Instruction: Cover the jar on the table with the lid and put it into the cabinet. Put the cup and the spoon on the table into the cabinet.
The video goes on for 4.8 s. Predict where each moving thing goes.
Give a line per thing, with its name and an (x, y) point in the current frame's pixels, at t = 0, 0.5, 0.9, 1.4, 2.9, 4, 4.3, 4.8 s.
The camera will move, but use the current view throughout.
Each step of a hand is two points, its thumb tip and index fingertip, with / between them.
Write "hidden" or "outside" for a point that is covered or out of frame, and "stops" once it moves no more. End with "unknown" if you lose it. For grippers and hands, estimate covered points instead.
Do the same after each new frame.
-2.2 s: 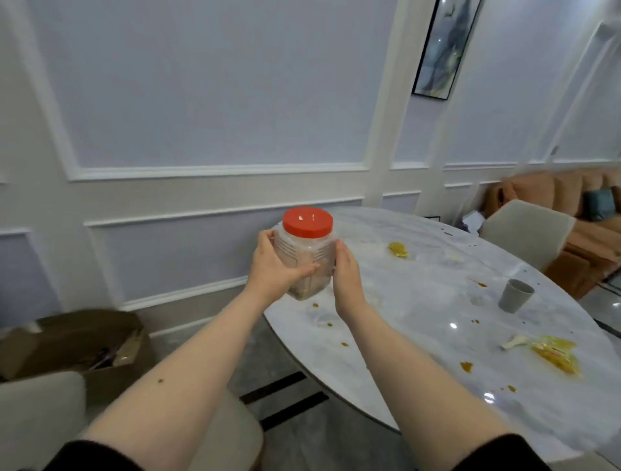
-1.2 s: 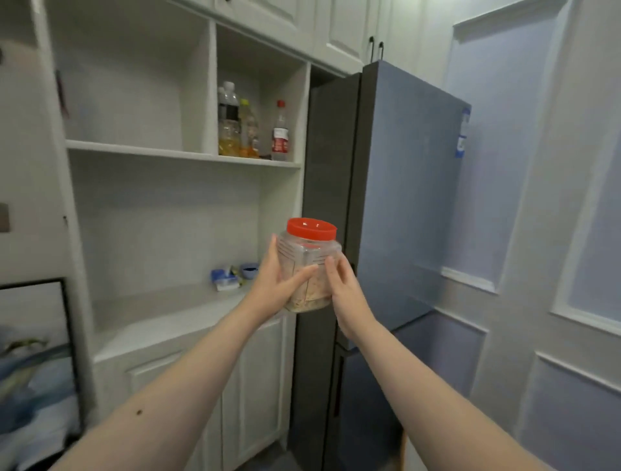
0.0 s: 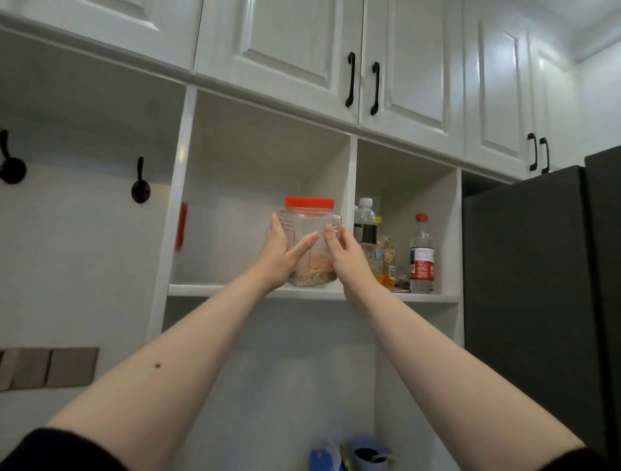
clear jar with red lid: (310, 241) (307, 255) (306, 258) (307, 257) hidden hidden hidden hidden
left hand: (321, 231)/(293, 217) (316, 242)/(286, 236) (303, 251)/(280, 241) (294, 266)/(283, 257) unknown
right hand: (325, 225)/(322, 221) (314, 241)/(313, 240) (308, 255)/(321, 244) (318, 270)/(321, 257) unknown

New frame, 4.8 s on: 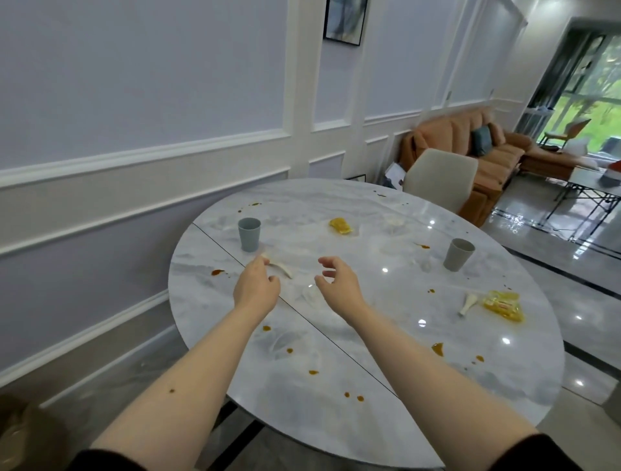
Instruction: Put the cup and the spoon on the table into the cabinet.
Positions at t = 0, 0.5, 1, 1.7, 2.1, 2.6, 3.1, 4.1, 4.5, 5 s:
blue-green cup: (249, 234) (249, 234) (249, 234) (252, 231) (273, 239) (333, 282) (390, 364) outside outside (539, 312)
cream plastic spoon: (278, 266) (278, 266) (278, 266) (276, 263) (309, 250) (355, 274) (406, 366) outside outside (565, 304)
left hand: (269, 274)/(266, 259) (273, 261)/(268, 252) (263, 245)/(244, 223) (260, 231)/(252, 231) (281, 242)/(274, 242) (345, 290)/(331, 287) (400, 390)/(386, 386) outside outside (569, 326)/(556, 320)
right hand: (319, 275)/(320, 259) (308, 265)/(307, 255) (286, 266)/(286, 261) (287, 263)/(288, 267) (321, 255)/(318, 260) (374, 275)/(370, 277) (417, 365)/(418, 365) outside outside (576, 309)/(573, 298)

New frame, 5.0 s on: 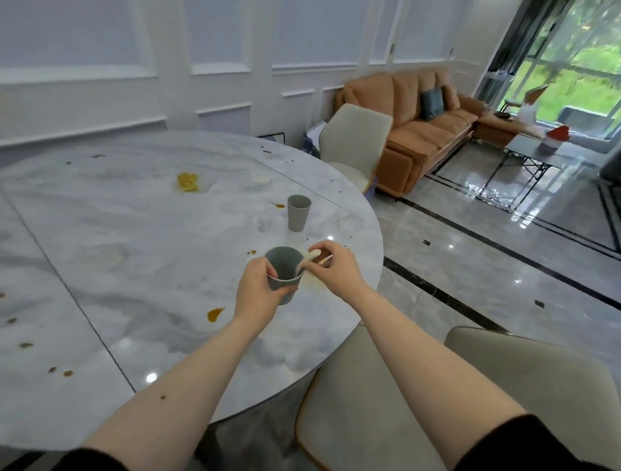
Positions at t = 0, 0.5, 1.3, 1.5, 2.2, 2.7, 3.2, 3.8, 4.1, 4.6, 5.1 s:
blue-green cup: (284, 270) (254, 239) (256, 236) (266, 225) (282, 203) (279, 204) (270, 204) (186, 217) (7, 314) hidden hidden
gray-brown cup: (298, 213) (298, 213) (298, 213) (298, 213) (298, 213) (298, 210) (290, 207) (223, 209) (101, 265) hidden hidden
cream plastic spoon: (307, 260) (261, 229) (256, 228) (265, 217) (281, 196) (277, 196) (268, 196) (180, 204) outside hidden hidden
white plastic spoon: (279, 269) (273, 274) hidden hidden (302, 207) (302, 216) (294, 213) (232, 214) (121, 262) hidden hidden
left hand: (294, 284)/(274, 277) (265, 251)/(247, 250) (265, 250)/(250, 248) (275, 239)/(260, 237) (290, 216)/(276, 213) (287, 215)/(274, 213) (279, 216)/(265, 213) (203, 225)/(180, 228) (54, 313)/(5, 333) unknown
right hand: (304, 264)/(309, 253) (284, 263)/(274, 259) (292, 238)/(281, 235) (299, 212)/(294, 209) (309, 199)/(303, 197) (289, 209)/(306, 194) (283, 204)/(298, 188) (213, 213)/(230, 182) (70, 284)/(99, 224) unknown

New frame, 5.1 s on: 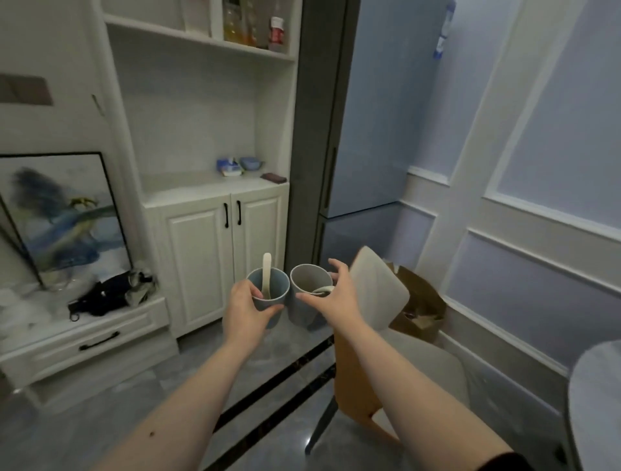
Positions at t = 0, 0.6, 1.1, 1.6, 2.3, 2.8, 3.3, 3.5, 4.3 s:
blue-green cup: (268, 292) (224, 210) (191, 170) (174, 161) (150, 166) (148, 171) (149, 168) stops
gray-brown cup: (309, 292) (251, 207) (214, 170) (194, 163) (169, 164) stops
cream plastic spoon: (267, 275) (224, 191) (189, 153) (174, 145) (150, 151) (148, 155) (146, 153) stops
white plastic spoon: (322, 290) (259, 194) (217, 157) (199, 150) (174, 151) (174, 152) (173, 153) (170, 152) (165, 153)
left hand: (281, 306)/(259, 300) (235, 215)/(219, 211) (200, 173)/(187, 169) (183, 164)/(172, 159) (159, 167)/(145, 163) (158, 175)/(147, 173) (157, 172)/(147, 171) (156, 172)/(149, 169) (165, 177)/(158, 173)
right hand: (295, 296)/(328, 260) (243, 204)/(262, 184) (204, 165)/(223, 152) (187, 160)/(198, 149) (164, 163)/(173, 153) (166, 172)/(171, 163) (166, 170)/(172, 165) (168, 171)/(172, 167) (184, 172)/(189, 169)

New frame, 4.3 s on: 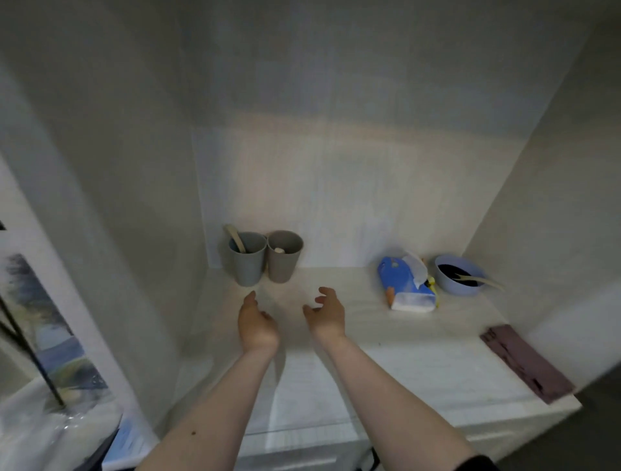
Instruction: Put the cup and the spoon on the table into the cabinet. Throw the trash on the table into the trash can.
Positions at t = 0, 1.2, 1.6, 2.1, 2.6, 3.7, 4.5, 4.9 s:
left hand: (259, 314)/(252, 294) outside unknown
right hand: (305, 305)/(319, 289) outside unknown

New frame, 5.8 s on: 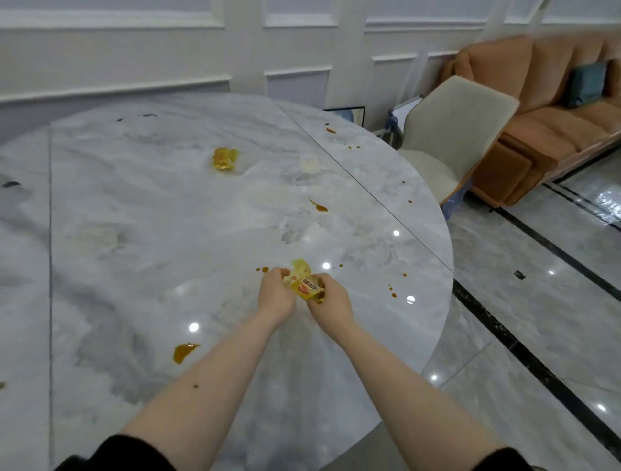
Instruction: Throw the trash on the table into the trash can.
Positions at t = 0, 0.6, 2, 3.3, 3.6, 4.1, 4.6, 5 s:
yellow snack wrapper with red label: (305, 282) (173, 236) (125, 277) outside outside outside hidden hidden
clear plastic wrapper: (97, 238) (97, 238) (100, 293) outside outside hidden hidden hidden
left hand: (283, 288)/(285, 273) (135, 247)/(140, 240) (79, 298)/(73, 279) outside outside outside outside outside
right hand: (309, 298)/(306, 284) (176, 249)/(177, 236) (128, 294)/(135, 261) outside outside outside outside outside

